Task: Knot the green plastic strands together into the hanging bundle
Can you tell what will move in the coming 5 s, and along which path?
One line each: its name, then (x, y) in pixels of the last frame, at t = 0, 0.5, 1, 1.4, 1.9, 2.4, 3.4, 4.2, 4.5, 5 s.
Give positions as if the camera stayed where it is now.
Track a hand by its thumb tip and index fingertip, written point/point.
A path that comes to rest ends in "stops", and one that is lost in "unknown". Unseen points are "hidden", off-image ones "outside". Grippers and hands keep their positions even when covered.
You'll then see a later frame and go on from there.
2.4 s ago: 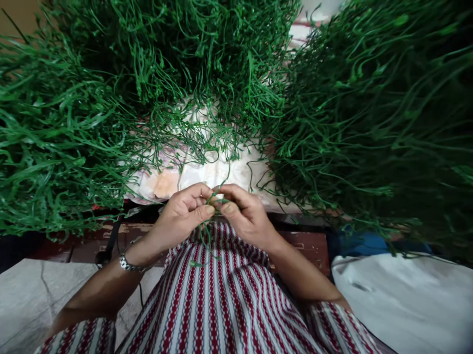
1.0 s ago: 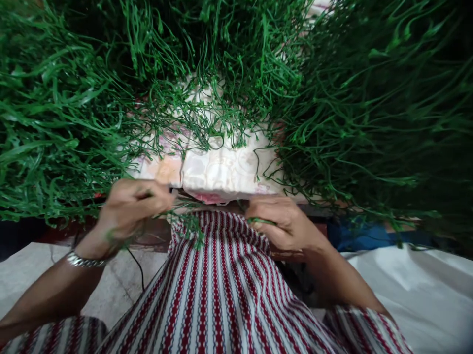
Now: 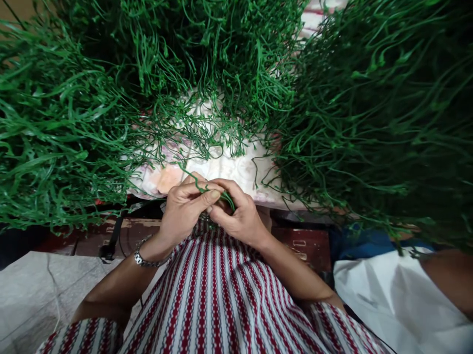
small bunch of green plastic strands: (223, 198) (223, 201) (225, 216) (260, 216) (243, 216) hidden hidden hidden hidden hidden
tangled sprig of green plastic strands: hidden hidden hidden hidden hidden hidden (215, 179) (205, 178) (190, 196) (194, 192)
long green plastic stem: hidden hidden hidden hidden hidden hidden hidden hidden (160, 227) (81, 188)
left hand: (220, 191)/(221, 187) (217, 191)/(219, 188) (202, 189)/(201, 200) (188, 171)/(192, 183) (194, 169)/(193, 181) (211, 179)/(205, 192) (182, 136)/(193, 122) (209, 186)/(202, 173) (190, 181)/(195, 174) (190, 180)/(192, 179)
right hand: (211, 207)/(212, 183) (213, 203)/(214, 206) (217, 222)/(218, 231) (249, 215)/(242, 218) (240, 222)/(231, 208) unknown

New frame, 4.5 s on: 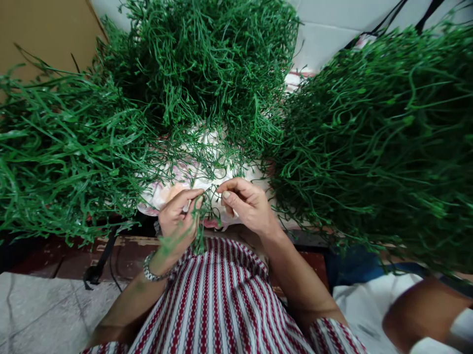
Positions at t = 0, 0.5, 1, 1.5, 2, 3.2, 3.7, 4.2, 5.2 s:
tangled sprig of green plastic strands: (201, 211) (205, 208) (210, 211) (215, 205) (207, 239) (204, 224) (202, 229) (231, 222) (218, 222)
long green plastic stem: (174, 239) (115, 200) (182, 273) (256, 172) (266, 267) (175, 149) (145, 167) (83, 220) (113, 207)
left hand: (201, 199)/(205, 192) (202, 197)/(203, 197) (209, 205)/(214, 203) (211, 208)/(212, 212) (196, 230)/(195, 242) (205, 196)/(198, 204) (199, 198)/(191, 207) (177, 175)/(171, 195) (193, 205)/(207, 208)
right hand: (221, 194)/(218, 193) (216, 199)/(210, 188) (211, 209)/(204, 191) (218, 208)/(213, 210) (233, 235)/(234, 244) (203, 220)/(198, 226) (202, 226)/(203, 235) (228, 229)/(225, 239) (211, 229)/(216, 230)

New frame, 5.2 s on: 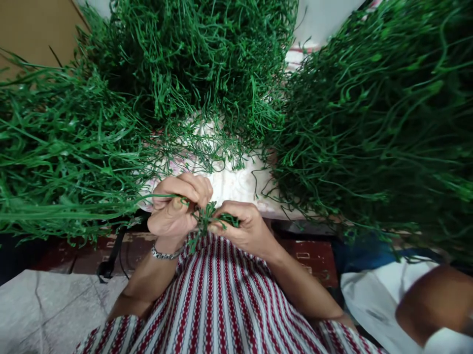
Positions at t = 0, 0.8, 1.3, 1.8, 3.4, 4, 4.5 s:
tangled sprig of green plastic strands: (214, 216) (233, 212) (227, 217) (239, 209) (253, 247) (248, 206) (218, 205)
left hand: (181, 200)/(198, 203) (211, 204)/(228, 188) (215, 205)/(214, 215) (220, 206)/(226, 210) (186, 245)/(181, 254) (205, 207)/(214, 208) (206, 207)/(207, 202)
right hand: (209, 224)/(215, 225) (228, 215)/(238, 212) (226, 218)/(228, 211) (225, 235)/(225, 190) (262, 231)/(256, 239) (236, 209)/(231, 206) (206, 214)/(209, 219)

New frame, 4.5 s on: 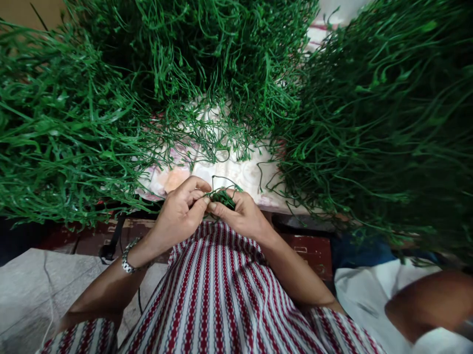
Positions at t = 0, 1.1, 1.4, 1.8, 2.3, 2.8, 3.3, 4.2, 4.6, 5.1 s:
tangled sprig of green plastic strands: (222, 198) (244, 206) (235, 203) (235, 203) (233, 202) (238, 199) (237, 207) (237, 206) (237, 210) (229, 211)
left hand: (208, 198)/(210, 193) (206, 217)/(211, 222) (220, 205)/(225, 201) (223, 199)/(222, 200) (232, 196)/(232, 194) (225, 195)/(225, 194) (236, 199)/(235, 201) (231, 203)/(232, 207) (233, 204)/(234, 207) (227, 199)/(227, 198)
right hand: (209, 207)/(211, 211) (233, 215)/(231, 218) (227, 213)/(222, 207) (227, 210)/(222, 207) (223, 208)/(225, 204) (236, 200)/(229, 198) (232, 207)/(236, 212) (241, 201)/(237, 205) (243, 199)/(239, 204) (236, 201)/(232, 203)

